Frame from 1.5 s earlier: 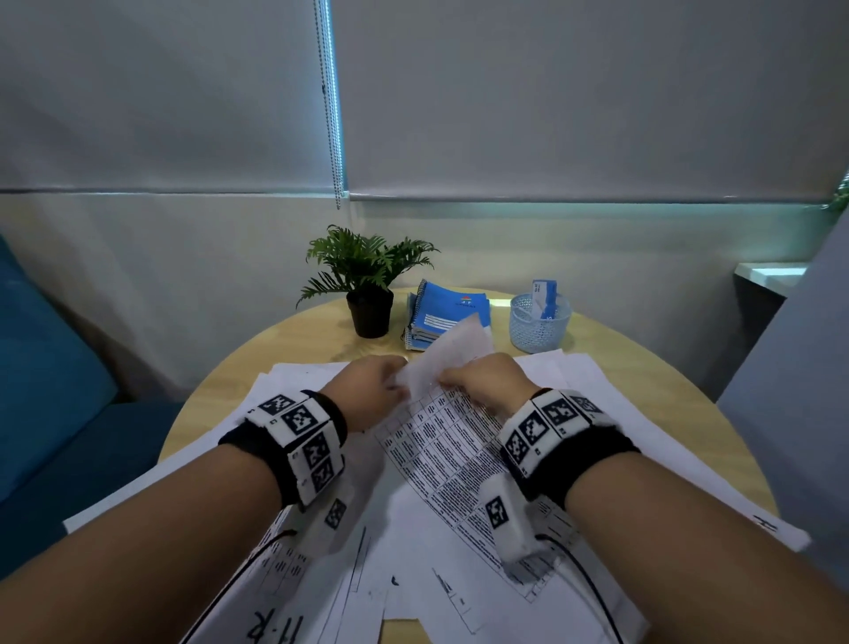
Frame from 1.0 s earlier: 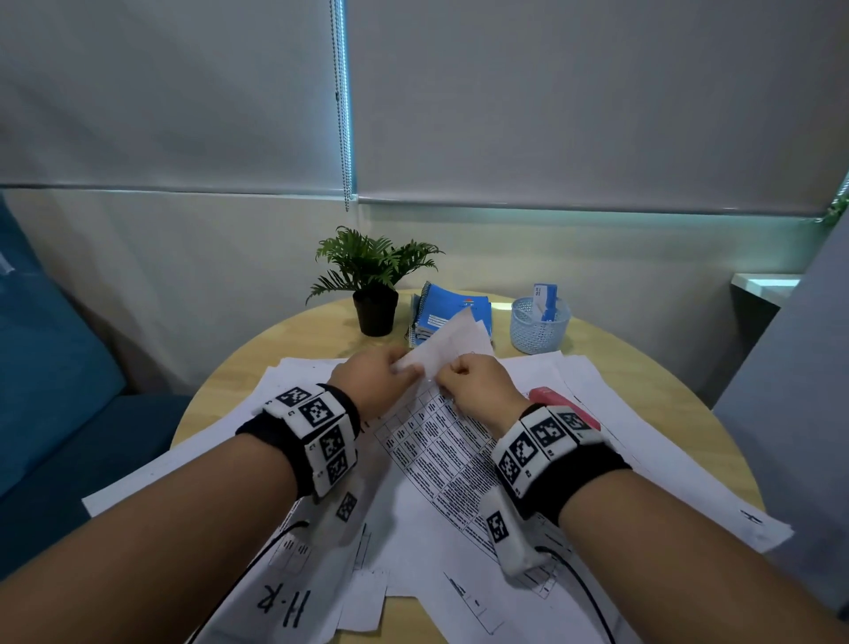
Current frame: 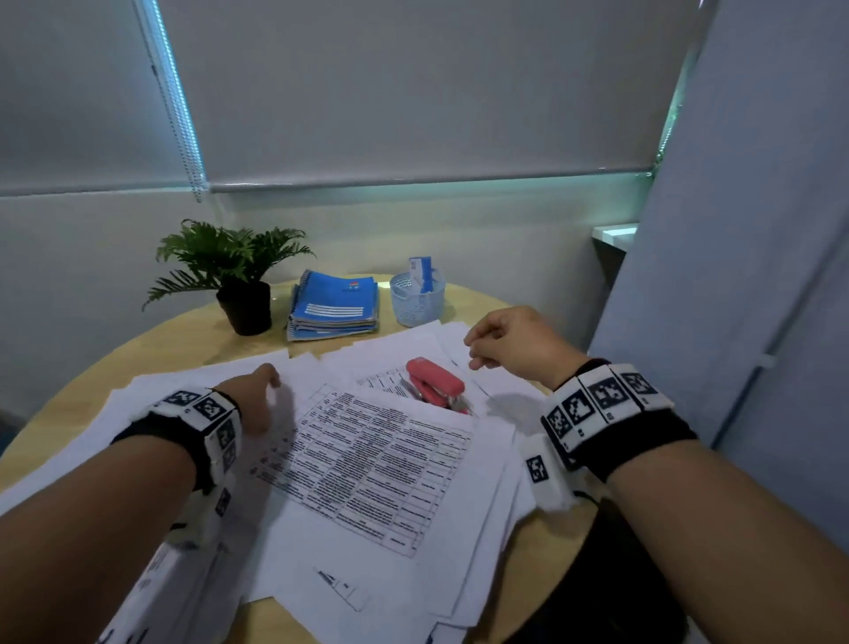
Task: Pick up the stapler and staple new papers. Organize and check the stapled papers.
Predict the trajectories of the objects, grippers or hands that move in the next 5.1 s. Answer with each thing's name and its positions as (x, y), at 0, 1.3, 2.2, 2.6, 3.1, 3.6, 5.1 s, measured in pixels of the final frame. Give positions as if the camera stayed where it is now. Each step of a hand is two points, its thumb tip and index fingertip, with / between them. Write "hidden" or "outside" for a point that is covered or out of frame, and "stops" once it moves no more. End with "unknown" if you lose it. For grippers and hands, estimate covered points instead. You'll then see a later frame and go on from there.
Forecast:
set of printed sheets marked H.R: (369, 467) (341, 454) (292, 258) (286, 286) (239, 277) (260, 340) (281, 434)
left hand: (266, 415)/(274, 381) (255, 388)/(269, 383) (175, 236)/(151, 211) (198, 273)/(178, 266) (160, 238)/(168, 218) (142, 324)/outside (296, 314)/(306, 276)
right hand: (479, 348)/(472, 347) (599, 379)/(589, 383) (333, 217)/(351, 205) (349, 248)/(360, 248) (331, 218)/(379, 121) (380, 288)/(386, 274) (363, 366)/(360, 351)

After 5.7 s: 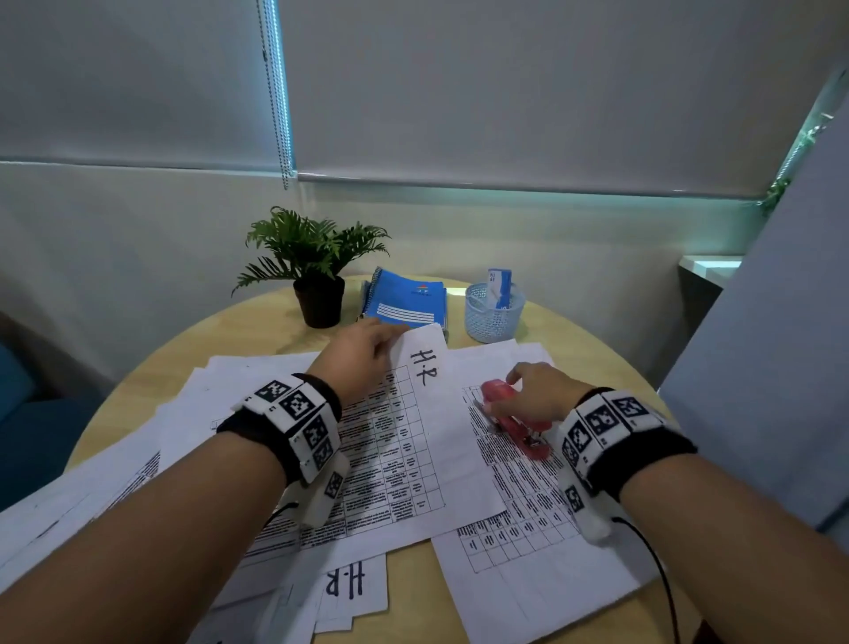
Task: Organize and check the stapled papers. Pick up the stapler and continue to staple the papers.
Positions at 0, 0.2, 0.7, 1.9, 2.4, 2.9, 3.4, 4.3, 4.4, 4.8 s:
red stapler: (515, 417) (510, 417) (500, 295) (471, 313) (464, 376) (544, 416) (524, 418) (376, 427) stops
set of printed sheets marked H.R: (365, 458) (366, 458) (359, 452) (362, 461) (377, 345) (470, 443) (513, 452) stops
set of printed sheets marked H.R: (245, 604) (245, 604) (245, 604) (245, 604) (245, 604) (245, 604) (245, 604) (241, 498) (239, 497) (220, 489)
left hand: (389, 337)/(410, 321) (389, 341)/(405, 332) (382, 327)/(399, 320) (383, 356)/(373, 357) (312, 253)/(308, 260) (307, 391)/(309, 386) (298, 448)/(318, 431) (266, 389)/(259, 361) (263, 396)/(254, 357) (246, 357)/(242, 338)
right hand: (483, 407)/(510, 391) (495, 425)/(515, 403) (472, 270)/(501, 278) (490, 270)/(475, 289) (465, 324)/(448, 345) (503, 357)/(510, 389) (478, 366)/(513, 396) (356, 414)/(383, 400) (353, 416)/(386, 400) (349, 409)/(392, 422)

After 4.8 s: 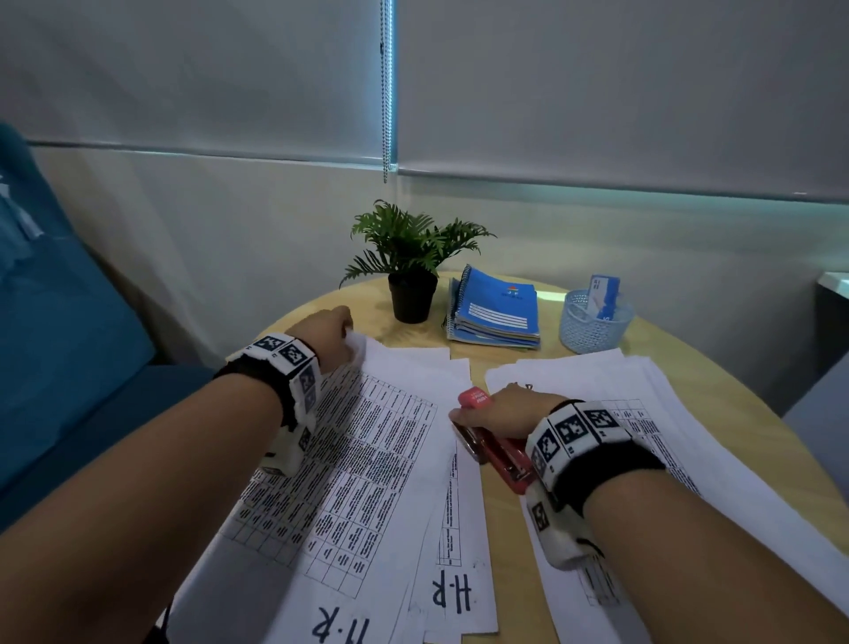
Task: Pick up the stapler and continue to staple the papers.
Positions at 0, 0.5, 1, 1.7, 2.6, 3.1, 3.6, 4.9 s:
red stapler: (495, 440) (514, 416) (636, 468) (513, 485) (476, 452) (481, 452) (481, 452) (631, 450)
set of printed sheets marked H.R: (332, 478) (461, 414) (602, 631) (576, 616) (526, 579) (531, 577) (535, 582) (560, 620)
left hand: (349, 347)/(345, 329) (371, 192)/(360, 186) (408, 354)/(405, 348) (431, 444)/(439, 430) (419, 454)/(443, 429) (418, 449)/(445, 432) (419, 447)/(447, 430) (435, 417)/(445, 411)
right hand: (448, 412)/(489, 430) (494, 360)/(479, 388) (567, 401)/(588, 446) (484, 476)/(506, 468) (468, 431)/(472, 404) (477, 453)/(475, 430) (484, 442)/(484, 436) (463, 422)/(469, 424)

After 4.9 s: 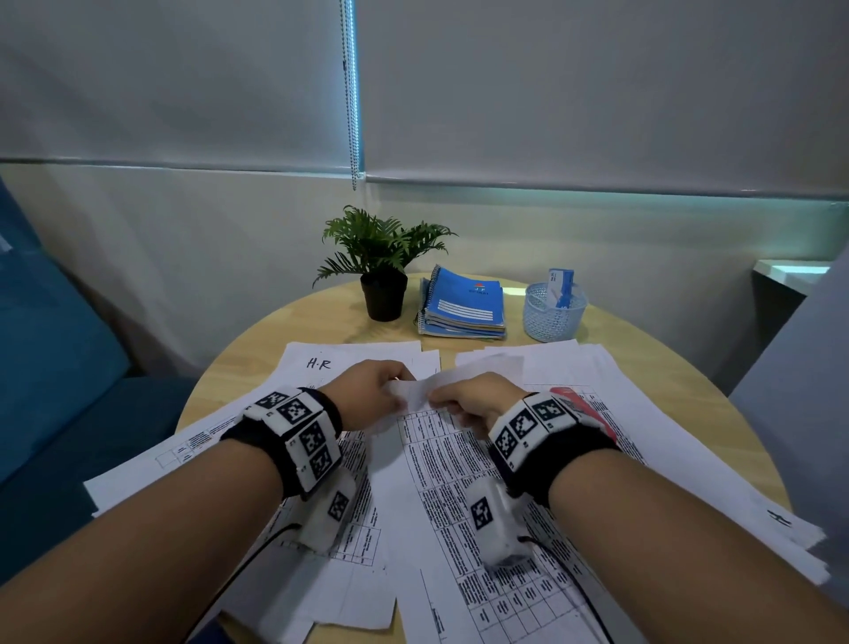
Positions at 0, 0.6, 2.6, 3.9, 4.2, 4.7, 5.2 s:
red stapler: (584, 413) (584, 413) (584, 413) (506, 434) (503, 433) (490, 428) (500, 429)
set of printed sheets marked H.R: (484, 511) (487, 519) (445, 511) (509, 523) (507, 522) stops
left hand: (405, 399)/(414, 394) (413, 382)/(413, 378) (371, 450)/(378, 420) (437, 452)/(461, 414) (433, 452)/(463, 419) (428, 454)/(467, 418) (431, 441)/(475, 417)
right hand: (431, 404)/(437, 405) (432, 388)/(432, 397) outside (488, 410)/(488, 393) (483, 405)/(487, 399) (480, 408)/(485, 394) (489, 404)/(488, 389)

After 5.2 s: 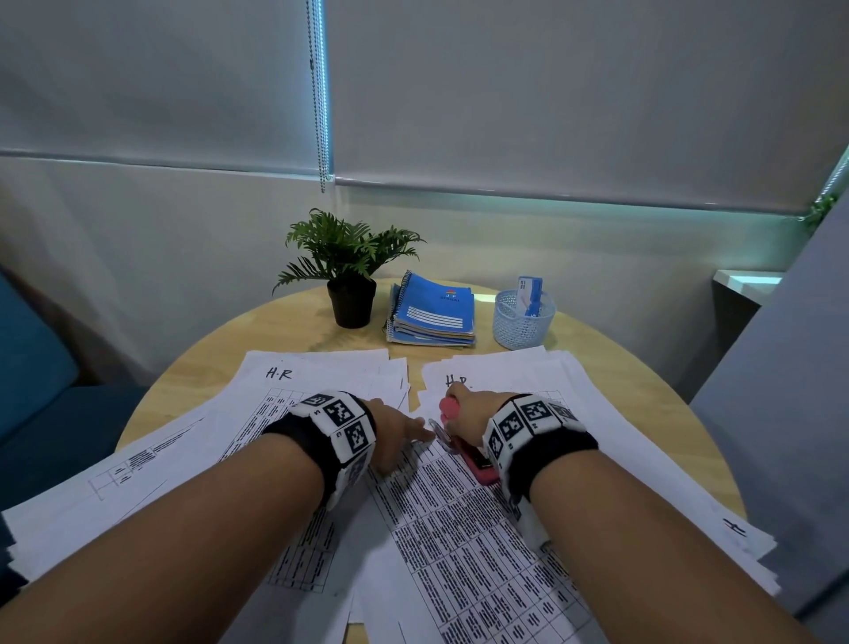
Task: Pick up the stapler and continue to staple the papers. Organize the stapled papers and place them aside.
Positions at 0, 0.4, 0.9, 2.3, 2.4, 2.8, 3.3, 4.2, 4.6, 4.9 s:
red stapler: (466, 441) (465, 440) (557, 440) (564, 427) stops
set of printed sheets marked H.R: (464, 538) (465, 541) (487, 532) (456, 530) (451, 524) (447, 548) (410, 534) (444, 523) (471, 424) (447, 311)
left hand: (393, 455)/(440, 429) (392, 456)/(438, 429) (389, 478)/(396, 412) (421, 380)/(405, 398) (416, 380)/(409, 400) (391, 427)/(393, 399) (366, 447)/(375, 409) (398, 398)/(398, 369) (424, 261)/(441, 236) (350, 208)/(284, 156)
right hand: (454, 415)/(455, 399) (456, 429)/(458, 403) (532, 410)/(553, 389) (442, 369)/(442, 378) (455, 357)/(453, 364) (593, 379)/(591, 368) (821, 499)/(808, 508) (708, 420)/(702, 425) (517, 345)/(527, 321) (524, 267)/(527, 258)

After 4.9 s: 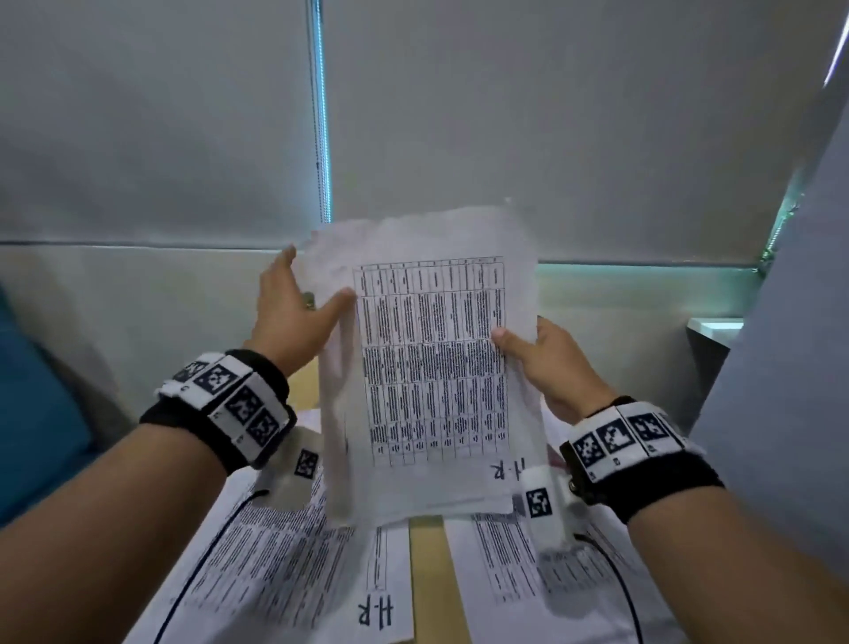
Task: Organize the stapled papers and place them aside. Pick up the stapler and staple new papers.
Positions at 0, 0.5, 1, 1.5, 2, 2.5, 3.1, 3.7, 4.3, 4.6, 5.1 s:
red stapler: (547, 469) (547, 469) (547, 469) (547, 469) (547, 469) (547, 469) (547, 469) (554, 481) (526, 366) (498, 375) (486, 380)
set of printed sheets marked H.R: (431, 365) (415, 363) (404, 362) (399, 385) (400, 413) (402, 409) (391, 491) (392, 501) (394, 498) (387, 492) (382, 496)
left hand: (349, 286)/(298, 248) (346, 335)/(323, 327) (335, 351)/(331, 341) (332, 343)/(332, 309) (297, 379)/(272, 366) (285, 381)/(282, 367) (422, 398)/(431, 371) (423, 403)/(431, 383) (423, 393)/(435, 374) (413, 388)/(424, 368) (420, 395)/(437, 374)
right hand: (492, 327)/(495, 319) (474, 345)/(487, 329) (466, 343)/(496, 325) (483, 336)/(483, 333) (495, 374)/(502, 367) (499, 374)/(497, 364) (449, 419)/(443, 409) (528, 468)/(559, 473) (513, 339)/(529, 348) (494, 339)/(500, 351) (493, 338)/(480, 357)

